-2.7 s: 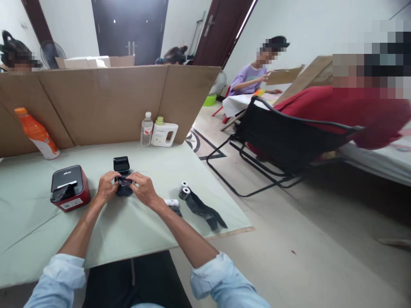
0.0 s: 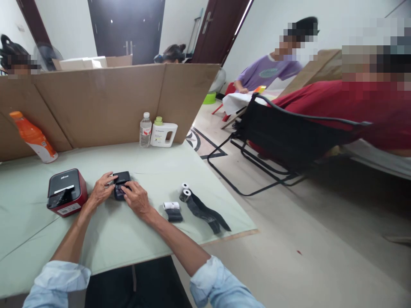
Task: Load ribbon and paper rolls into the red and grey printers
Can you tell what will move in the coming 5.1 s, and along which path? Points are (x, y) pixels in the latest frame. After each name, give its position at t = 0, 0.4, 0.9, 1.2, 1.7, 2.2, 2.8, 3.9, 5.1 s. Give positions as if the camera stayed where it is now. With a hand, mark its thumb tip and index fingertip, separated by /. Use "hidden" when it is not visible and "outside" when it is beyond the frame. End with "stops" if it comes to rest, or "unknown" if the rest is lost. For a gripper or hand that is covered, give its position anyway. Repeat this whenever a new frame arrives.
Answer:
small grey printer: (121, 186) (122, 186) (125, 186) (124, 185) (121, 182) (121, 183) (120, 180) (159, 173) (159, 173)
red printer with black lid: (67, 192) (67, 192) (67, 192) (67, 192) (67, 192) (67, 192) (67, 192) (67, 192) (82, 194)
left hand: (114, 185)/(119, 177) (120, 200)/(117, 179) (123, 200)/(120, 181) (123, 198)/(118, 179) (120, 195)/(116, 175) (121, 196)/(119, 177) (120, 192)/(121, 168) (146, 175)/(143, 156) (85, 210)/(75, 193)
right hand: (125, 194)/(119, 189) (125, 198)/(126, 175) (127, 199)/(127, 177) (126, 197)/(130, 175) (124, 196)/(130, 171) (124, 197)/(126, 176) (123, 194)/(127, 171) (130, 194)/(125, 182) unknown

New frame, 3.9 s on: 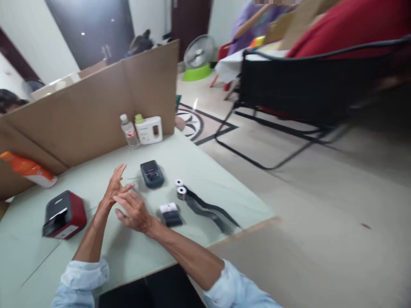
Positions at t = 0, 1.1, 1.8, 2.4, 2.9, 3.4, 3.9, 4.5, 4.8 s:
red printer with black lid: (65, 216) (71, 222) (109, 206) (107, 206) (104, 207) (106, 207) (104, 206) (99, 213) (104, 206)
black ribbon roll with white core: hidden hidden hidden hidden (108, 202) (108, 202) (108, 202) (107, 199) (101, 193)
left hand: (133, 185)/(127, 166) (75, 237)/(70, 219) (108, 225)/(99, 206) (104, 224)/(100, 212) (100, 220)/(98, 211) (98, 204)/(99, 190) (107, 221)/(102, 193) (102, 199)/(108, 198) (103, 199)/(105, 195)

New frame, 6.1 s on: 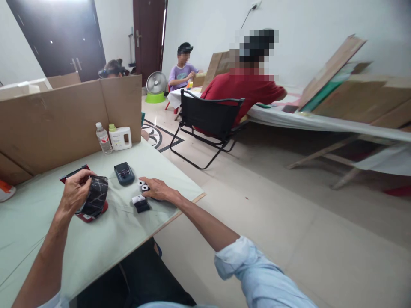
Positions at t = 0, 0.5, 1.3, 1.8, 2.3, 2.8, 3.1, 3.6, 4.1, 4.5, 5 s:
black ribbon roll with white core: (145, 189) (145, 190) (145, 190) (145, 190) (144, 190) (143, 192) (134, 195) (122, 198) (110, 200) (114, 211) (88, 202)
black ribbon roll with white core: (92, 184) (137, 163) (149, 181) (148, 186) stops
white roll with short black strip: (139, 201) (139, 201) (139, 201) (138, 205) hidden hidden hidden hidden (132, 212) stops
left hand: (94, 179)/(97, 179) (135, 160)/(137, 162) (146, 178)/(148, 173) (134, 212)/(137, 206) (145, 197)/(148, 191) (143, 195)/(146, 194) (135, 197)/(138, 190) (122, 199)/(129, 193) (111, 202)/(115, 196) (112, 213)/(116, 207) (81, 207)/(86, 199)
right hand: (145, 194)/(139, 180) (148, 171)/(150, 157) (171, 189)/(167, 190) (164, 191)/(161, 186) (158, 194)/(156, 187) (159, 194)/(157, 187) (159, 196)/(157, 187) (160, 197)/(158, 194) (156, 197)/(154, 195) (124, 215)/(118, 201) (102, 212)/(91, 211)

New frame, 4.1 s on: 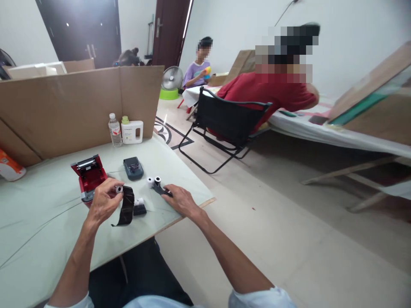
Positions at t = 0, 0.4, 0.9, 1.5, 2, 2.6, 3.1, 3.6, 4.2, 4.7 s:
red printer with black lid: (92, 181) (92, 181) (92, 181) (92, 181) (92, 181) (92, 181) (92, 181) (92, 181) (94, 189) (95, 191)
black ribbon roll with white core: (119, 191) (123, 202) (97, 190) (95, 188) (94, 187) (95, 192) (95, 192) (95, 190) (95, 192) hidden
left hand: (120, 193)/(126, 187) (122, 204)/(126, 198) (90, 194)/(95, 187) (87, 189)/(92, 182) (87, 189)/(92, 184) (94, 189)/(95, 197) (94, 188)/(96, 194) (93, 190)/(99, 186) (77, 175)/(79, 169) (82, 187)/(85, 181)
right hand: (164, 194)/(162, 191) (132, 207)/(129, 193) (111, 202)/(100, 199) (110, 196)/(95, 193) (104, 191)/(94, 190) (105, 197)/(94, 197) (99, 197)/(94, 198) (98, 197)/(92, 199) (101, 200)/(93, 199) (102, 205)/(94, 204)

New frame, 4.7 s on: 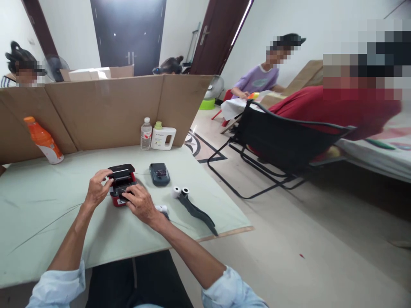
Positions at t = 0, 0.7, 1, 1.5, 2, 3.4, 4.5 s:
red printer with black lid: (123, 185) (122, 183) (123, 183) (124, 183) (123, 183) (79, 187) (81, 187)
white roll with short black strip: (162, 210) (162, 210) (162, 210) (162, 210) (162, 210) (162, 210) (173, 203)
left hand: (112, 178)/(114, 173) (114, 199)/(115, 182) stops
right hand: (127, 199)/(120, 196) (123, 203)/(120, 197) (131, 201)/(131, 175) (135, 199)/(131, 180) (135, 198)/(131, 179) (88, 205)/(91, 184) (166, 206)/(163, 202)

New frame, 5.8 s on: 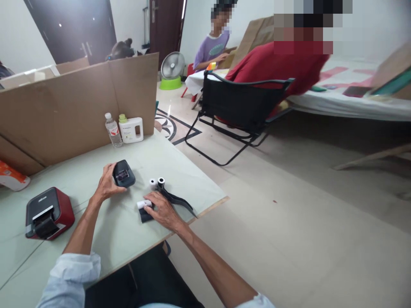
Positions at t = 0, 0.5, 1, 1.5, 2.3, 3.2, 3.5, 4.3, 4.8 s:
small grey printer: (123, 175) (102, 196) (102, 196) (102, 199) stops
left hand: (126, 190)/(118, 164) (106, 211)/(93, 184) (106, 211)/(89, 189) (102, 213)/(89, 194) (96, 210)/(93, 195) (98, 215)/(95, 202) (98, 215)/(95, 203) (101, 212)/(89, 195) (104, 216)/(95, 195)
right hand: (146, 206)/(142, 199) (126, 213)/(120, 203) (143, 209)/(138, 201) (118, 212)/(114, 197) (109, 210)/(109, 193) (112, 219)/(113, 195) (117, 227)/(114, 206) (203, 196)/(207, 186) (110, 217)/(110, 193)

